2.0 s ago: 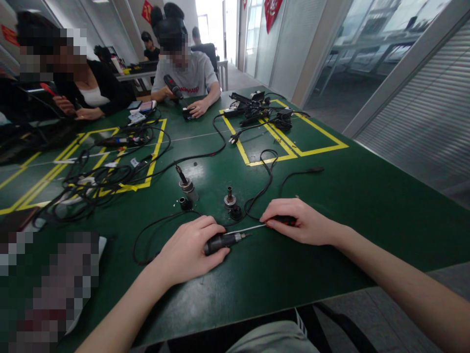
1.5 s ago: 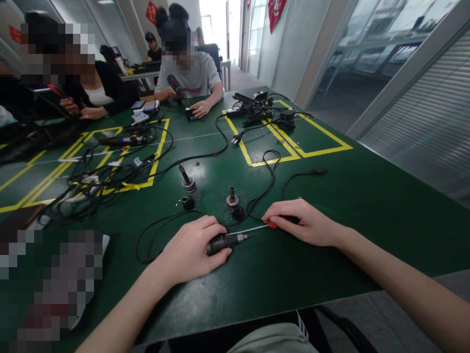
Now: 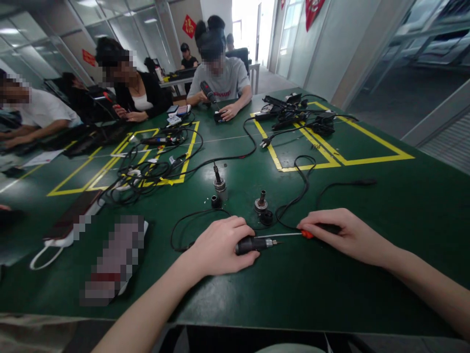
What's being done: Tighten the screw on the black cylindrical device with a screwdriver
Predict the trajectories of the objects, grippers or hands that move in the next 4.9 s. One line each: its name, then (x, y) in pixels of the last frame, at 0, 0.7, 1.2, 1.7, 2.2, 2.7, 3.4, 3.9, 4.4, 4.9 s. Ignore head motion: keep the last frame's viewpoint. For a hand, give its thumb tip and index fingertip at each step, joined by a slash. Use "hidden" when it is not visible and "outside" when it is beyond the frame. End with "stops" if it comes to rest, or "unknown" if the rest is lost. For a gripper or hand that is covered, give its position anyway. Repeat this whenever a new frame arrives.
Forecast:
right hand: (301, 228)/(299, 238) (302, 229)/(295, 226) (298, 223)/(294, 231) (300, 222)/(294, 229) stops

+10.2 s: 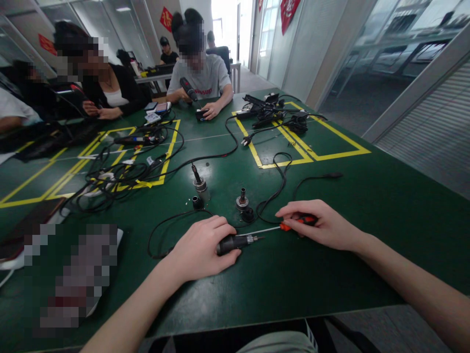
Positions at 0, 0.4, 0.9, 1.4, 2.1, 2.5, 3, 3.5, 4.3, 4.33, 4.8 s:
right hand: (284, 221)/(275, 221) (281, 224)/(278, 220) (279, 221)/(275, 218) (279, 220)/(274, 220) (279, 224)/(273, 217) (280, 221)/(274, 221) (280, 222)/(273, 225) (281, 222)/(271, 227) (280, 225)/(273, 225) (279, 224)/(272, 225) (280, 232)/(273, 227)

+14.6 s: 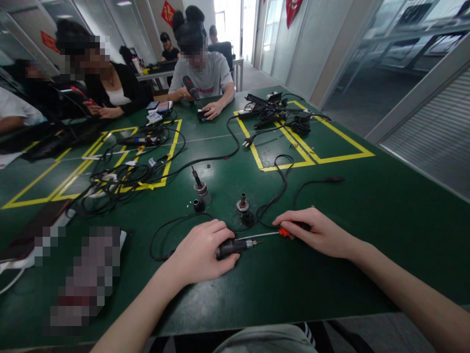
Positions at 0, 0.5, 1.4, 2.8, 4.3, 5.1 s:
right hand: (278, 224)/(271, 230) (278, 226)/(270, 231) (280, 234)/(274, 229) (279, 231)/(273, 228) (275, 235)/(279, 239) (280, 235)/(276, 235)

